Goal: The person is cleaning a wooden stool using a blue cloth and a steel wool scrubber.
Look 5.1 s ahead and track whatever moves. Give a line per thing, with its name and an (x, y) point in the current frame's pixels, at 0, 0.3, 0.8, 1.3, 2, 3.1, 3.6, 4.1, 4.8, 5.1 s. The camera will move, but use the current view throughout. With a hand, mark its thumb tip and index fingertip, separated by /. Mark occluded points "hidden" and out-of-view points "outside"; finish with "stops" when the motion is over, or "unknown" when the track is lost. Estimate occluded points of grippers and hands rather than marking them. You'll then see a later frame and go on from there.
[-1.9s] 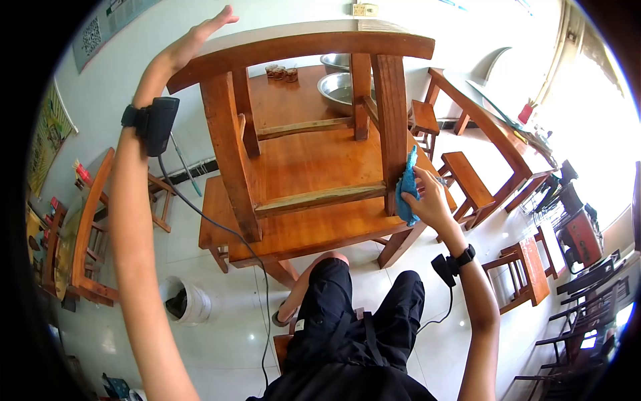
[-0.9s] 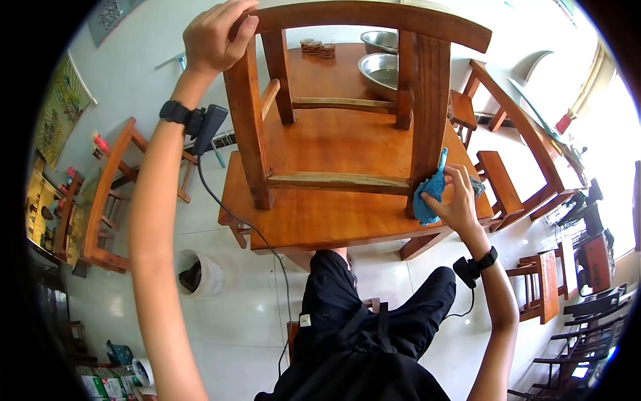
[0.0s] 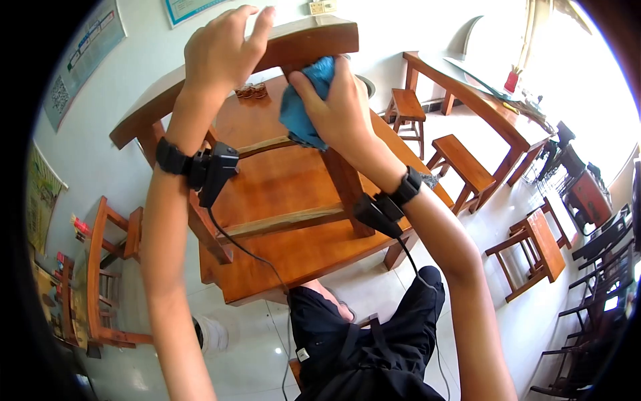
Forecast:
wooden stool: (255, 125) (269, 123) (271, 122) (272, 123) (279, 115) (261, 126) (251, 127) (257, 124) (271, 126) (270, 126)
blue cloth: (304, 103) (322, 126) (353, 207) (362, 224) (314, 100) (370, 209) (359, 200) (360, 221) (336, 259) (312, 261)
left hand: (270, 13)/(258, 10) (279, 16)/(255, 51) (275, 16)/(259, 34) (283, 15)/(265, 28) (280, 22)/(254, 38) (177, 132)/(138, 113) (204, 208)/(191, 206) (210, 219)/(188, 210) (204, 204)/(185, 191) (203, 188)/(188, 175)
right hand: (296, 84)/(329, 53) (314, 123)/(336, 98) (348, 210)/(366, 183) (356, 217)/(370, 190) (311, 108)/(327, 88) (368, 195)/(370, 198) (364, 176)/(361, 190) (354, 208)/(356, 192) (323, 253)/(344, 243) (300, 256)/(325, 248)

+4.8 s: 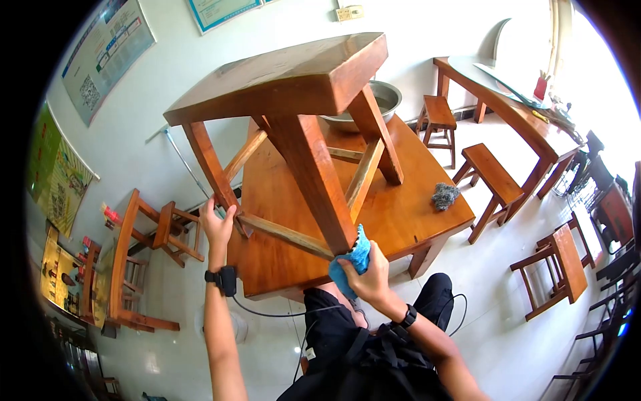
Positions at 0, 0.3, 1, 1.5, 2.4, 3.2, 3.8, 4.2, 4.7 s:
blue cloth: (350, 264) (327, 264) (296, 264) (344, 244) (289, 223) (331, 179) (293, 215) (307, 190) (342, 176)
left hand: (233, 204)/(215, 191) (234, 189)/(219, 176) (240, 168)/(231, 155) (188, 154)/(187, 147) (237, 108)/(244, 78) stops
right hand: (338, 257)/(359, 249) (317, 258)/(340, 252) (285, 259)/(307, 254) (344, 232)/(346, 224) (288, 210)/(295, 203) (354, 184)/(339, 159) (300, 217)/(290, 203) (327, 200)/(316, 189) (364, 188)/(353, 175)

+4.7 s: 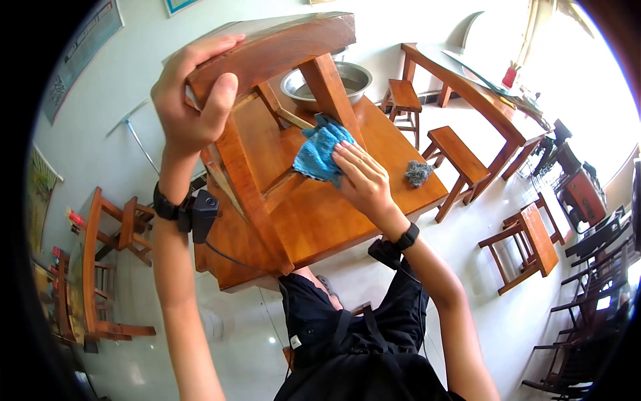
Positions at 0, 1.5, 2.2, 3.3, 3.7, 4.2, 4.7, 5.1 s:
wooden stool: (272, 115) (247, 119) (242, 119) (240, 133) (245, 132) (244, 130) (244, 125) (245, 125)
blue cloth: (322, 151) (344, 204) stops
steel wool scrubber: (418, 173) (416, 172) (303, 178) (257, 176) (224, 201) (298, 160) (365, 178) (353, 188)
left hand: (220, 69)/(224, 41) (166, 73)/(174, 62) (168, 71)/(174, 66) (171, 75)/(175, 83) (169, 78)/(180, 81) (165, 79)/(175, 82) stops
right hand: (343, 165)/(332, 151) (418, 175)/(426, 160) (311, 183)/(323, 168) (262, 180)/(265, 175) (243, 197)/(240, 191) (293, 166)/(301, 161) (365, 185)/(374, 176) (353, 194)/(360, 185)

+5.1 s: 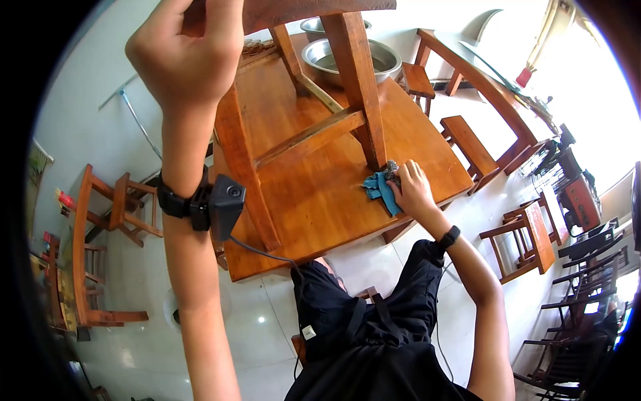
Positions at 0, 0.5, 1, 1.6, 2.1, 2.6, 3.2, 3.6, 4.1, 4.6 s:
wooden stool: (288, 85) (288, 82) (291, 80) (295, 71) (300, 72) (303, 77) (293, 89) (289, 92) (289, 93) (281, 92)
steel wool scrubber: (394, 172) (393, 181) (377, 136) (340, 142) (358, 132) (363, 135) (283, 156) (304, 156) (307, 154) (316, 155)
left hand: outside (213, 12)/outside (205, 11)/outside (195, 20)/outside (197, 20)/outside (195, 19)/outside (223, 29)/outside (225, 34)/outside (211, 35)/(222, 0) (223, 29)/outside
right hand: (389, 178)/(397, 169) (397, 184)/(396, 174) (372, 139)/(381, 117) (342, 135)/(352, 130) (353, 128)/(359, 130) (353, 130)/(360, 130) (285, 162)/(291, 159) (285, 155)/(293, 145) (290, 154)/(296, 147) (301, 156)/(304, 154)

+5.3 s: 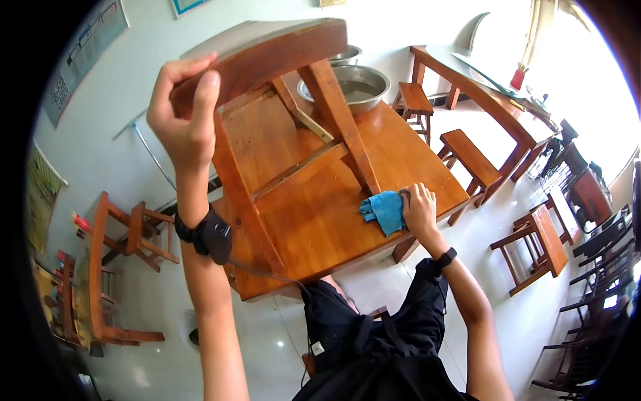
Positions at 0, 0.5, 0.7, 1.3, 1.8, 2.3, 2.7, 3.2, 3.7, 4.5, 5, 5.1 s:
wooden stool: (272, 125) (295, 123) (277, 121) (269, 127) (273, 125) (274, 117) (269, 125) (261, 124) (258, 115) (259, 122) (259, 119) (257, 116)
blue cloth: (384, 211) (384, 211) (384, 211) (384, 211) (384, 211) (384, 211) (384, 211) (392, 215) (333, 56) (314, 94) (349, 177) (355, 192)
steel wool scrubber: (405, 198) (404, 203) (407, 204) (410, 207) (405, 200) (425, 188) (424, 177) (440, 175) stops
left hand: (205, 74)/(207, 63) (210, 79)/(189, 81) (203, 95)/(208, 107) (217, 131)/(207, 117) (211, 134)/(201, 122) (143, 167)/(139, 168) (295, 40)/(266, 29) (310, 43)/(258, 49) (303, 48)/(261, 44) (308, 41)/(265, 42) (309, 40)/(269, 32) (307, 41)/(268, 33)
right hand: (405, 188)/(408, 187) (400, 201)/(406, 191) (403, 202)/(410, 193) (406, 204)/(411, 194) (401, 204)/(404, 189) (421, 183)/(421, 176) (421, 180)/(422, 166) (381, 212)/(383, 199) (334, 59)/(340, 38) (294, 95)/(311, 61) (339, 184)/(352, 148) (347, 197)/(358, 165)

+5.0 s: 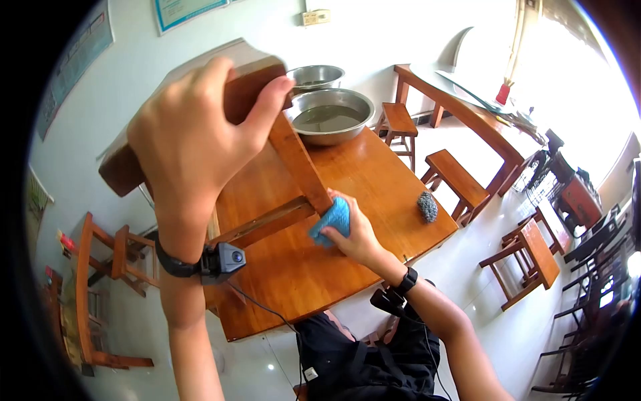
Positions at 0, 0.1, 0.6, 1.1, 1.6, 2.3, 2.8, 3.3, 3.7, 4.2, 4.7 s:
wooden stool: (230, 165) (228, 162) (236, 159) (230, 168) (244, 167) (247, 164) (247, 158) (248, 161) (247, 146) (226, 161) (231, 156)
blue cloth: (332, 222) (338, 234) (349, 249) (283, 140) (356, 175) (366, 228) (373, 230) stops
steel wool scrubber: (427, 207) (427, 207) (427, 207) (427, 207) (427, 207) (427, 207) (425, 202) (408, 211) (394, 203) (286, 150) (290, 160)
left hand: (279, 78)/(231, 67) (276, 79)/(230, 68) (281, 74)/(232, 73) (283, 73)/(230, 70) (280, 74)/(229, 70) (257, 71)/(224, 68) (189, 73)/(166, 67) (193, 72)/(167, 68) (264, 69)/(228, 64) (240, 94)/(220, 72) (238, 127)/(204, 79)
right hand: (321, 228)/(334, 189) (330, 240)/(341, 205) (344, 249)/(349, 226) (280, 129)/(289, 101) (353, 172)/(353, 161) (382, 242)/(364, 215) (425, 210)/(430, 193) (408, 216)/(410, 200) (390, 207)/(393, 188) (278, 159)/(275, 123) (284, 156)/(285, 132)

